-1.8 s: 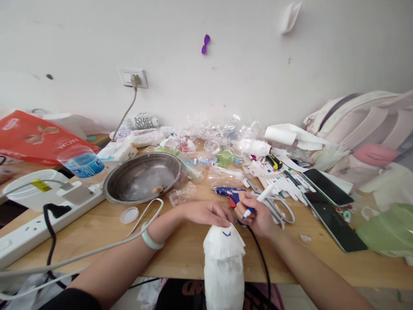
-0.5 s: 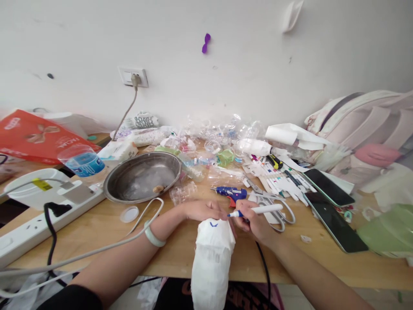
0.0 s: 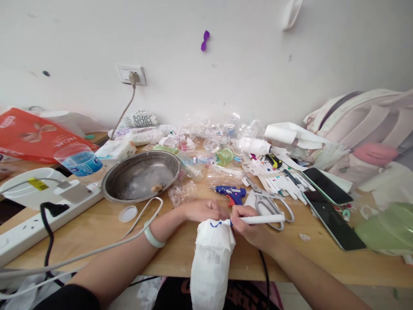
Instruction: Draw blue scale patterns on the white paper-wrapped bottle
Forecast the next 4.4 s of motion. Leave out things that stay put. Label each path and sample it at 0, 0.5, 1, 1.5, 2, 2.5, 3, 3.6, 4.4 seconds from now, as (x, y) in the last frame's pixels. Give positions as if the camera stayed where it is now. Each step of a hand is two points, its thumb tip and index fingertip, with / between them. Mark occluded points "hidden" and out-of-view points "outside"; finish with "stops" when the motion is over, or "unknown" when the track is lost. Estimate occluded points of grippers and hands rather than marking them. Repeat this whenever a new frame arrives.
white paper-wrapped bottle: (212, 265) (212, 266) (213, 267) (213, 266) (213, 267) (212, 261) (208, 260) (221, 258) (222, 265)
blue marker with white barrel: (256, 220) (256, 222) (257, 218) (257, 215) (258, 212) (261, 205) (262, 204) (262, 202) (266, 217)
left hand: (230, 220)/(207, 220) (229, 224)/(207, 224) (231, 225)/(210, 227) (231, 227)/(210, 229) (232, 226)/(210, 230) (227, 207)/(215, 230) (229, 204)/(217, 224) (228, 199)/(227, 218) (233, 218)/(221, 234)
right hand: (227, 218)/(241, 228) (230, 221)/(243, 229) (231, 219)/(247, 225) (231, 216)/(242, 227) (234, 212)/(244, 224) (250, 196)/(252, 214) (250, 195)/(252, 212) (251, 194)/(253, 211) (244, 208)/(249, 227)

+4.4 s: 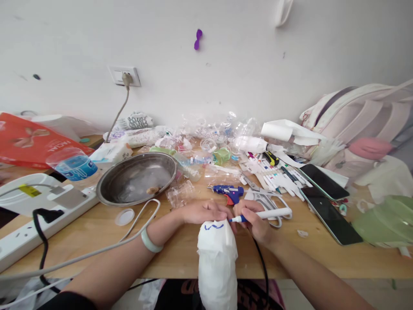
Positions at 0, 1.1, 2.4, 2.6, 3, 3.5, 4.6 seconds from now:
white paper-wrapped bottle: (217, 265) (216, 257) (214, 265) stops
blue marker with white barrel: (261, 215) (259, 216) (256, 228) (257, 229) (257, 227) (259, 220) (260, 208)
left hand: (228, 218)/(217, 234) (218, 202)/(208, 215) (227, 220)/(210, 229) (227, 220)/(215, 231) (227, 221)/(213, 231) (227, 221)/(211, 230) (223, 218)/(223, 235)
right hand: (239, 207)/(244, 226) (240, 205)/(238, 216) (230, 221)/(238, 233) (232, 222)/(239, 233) (234, 221)/(241, 233) (235, 215)/(242, 233) (245, 199)/(247, 215)

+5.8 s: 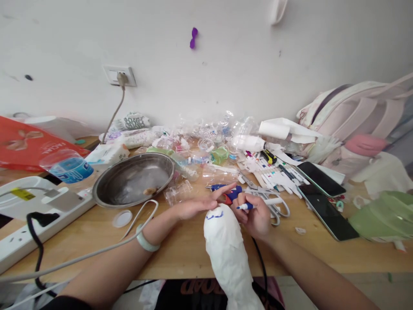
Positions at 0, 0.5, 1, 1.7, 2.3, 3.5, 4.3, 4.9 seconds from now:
white paper-wrapped bottle: (228, 257) (223, 257) (219, 262) stops
blue marker with white barrel: (259, 203) (260, 206) (255, 212) (257, 217) (255, 212) (252, 216) (254, 212) (254, 210)
left hand: (219, 205)/(235, 186) (220, 203)/(234, 184) (224, 219)/(213, 230) (224, 218)/(209, 224) (223, 222)/(208, 230) (220, 223)/(208, 230) (220, 226)/(206, 231) (220, 226)/(203, 229)
right hand: (245, 196)/(248, 213) (246, 199)/(248, 217) (234, 207)/(242, 225) (229, 215)/(242, 226) (233, 208)/(241, 227) (231, 209)/(240, 227) (229, 210)/(237, 225) (231, 207)/(236, 223)

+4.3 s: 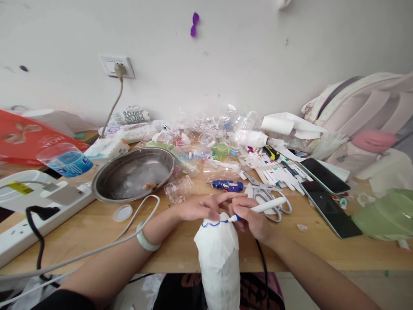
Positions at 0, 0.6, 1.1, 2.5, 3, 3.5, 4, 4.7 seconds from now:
white paper-wrapped bottle: (219, 263) (219, 263) (231, 258) (212, 259) (217, 257) (221, 262) (222, 266) (224, 266)
blue marker with white barrel: (257, 209) (258, 207) (266, 202) (265, 209) (266, 206) (267, 205) (262, 211) (260, 210)
left hand: (222, 224)/(207, 228) (222, 224)/(204, 226) (224, 215)/(213, 226) (219, 214)/(209, 220) (228, 203)/(230, 211) (225, 211)/(232, 229) (231, 225)/(212, 227) (237, 219)/(222, 227)
right hand: (232, 207)/(240, 223) (234, 203)/(238, 220) (250, 192)/(252, 210) (246, 198)/(247, 219) (249, 195)/(248, 216) (249, 193)/(249, 214) (241, 206)/(247, 220) (230, 215)/(246, 221)

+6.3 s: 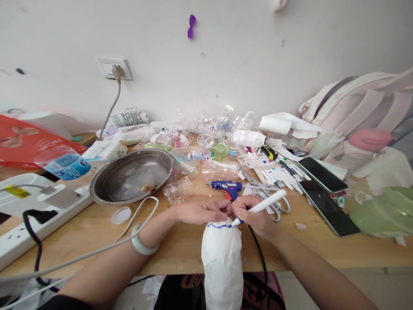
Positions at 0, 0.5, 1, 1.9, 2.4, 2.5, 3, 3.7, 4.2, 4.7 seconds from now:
white paper-wrapped bottle: (223, 265) (223, 265) (221, 265) (240, 260) (229, 260) (222, 259) (224, 265) stops
blue marker with white barrel: (259, 208) (258, 204) (259, 201) (262, 197) (262, 197) (261, 198) (260, 197) (263, 212) (260, 216) (260, 212)
left hand: (230, 220)/(212, 222) (229, 221)/(208, 221) (229, 222)/(208, 221) (226, 219)/(211, 224) (218, 217)/(204, 220) (215, 216)/(201, 217) (219, 228)/(203, 227) (226, 226)/(207, 226) stops
right hand: (234, 211)/(249, 218) (234, 208)/(248, 216) (235, 201)/(246, 213) (241, 194)/(252, 206) (242, 195)/(253, 206) (240, 195)/(251, 207) (240, 196)/(248, 207) (237, 208)/(249, 221) (232, 216)/(247, 226) (234, 215)/(248, 224)

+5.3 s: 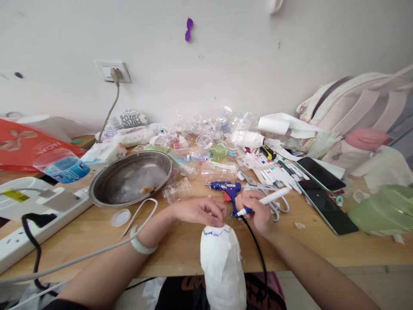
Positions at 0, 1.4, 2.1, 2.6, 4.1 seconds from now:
white paper-wrapped bottle: (223, 268) (228, 264) (232, 263) (231, 263) (230, 267)
left hand: (226, 228)/(213, 232) (222, 221)/(205, 227) (232, 215)/(234, 225) (230, 220)/(220, 222) (222, 242)/(215, 238)

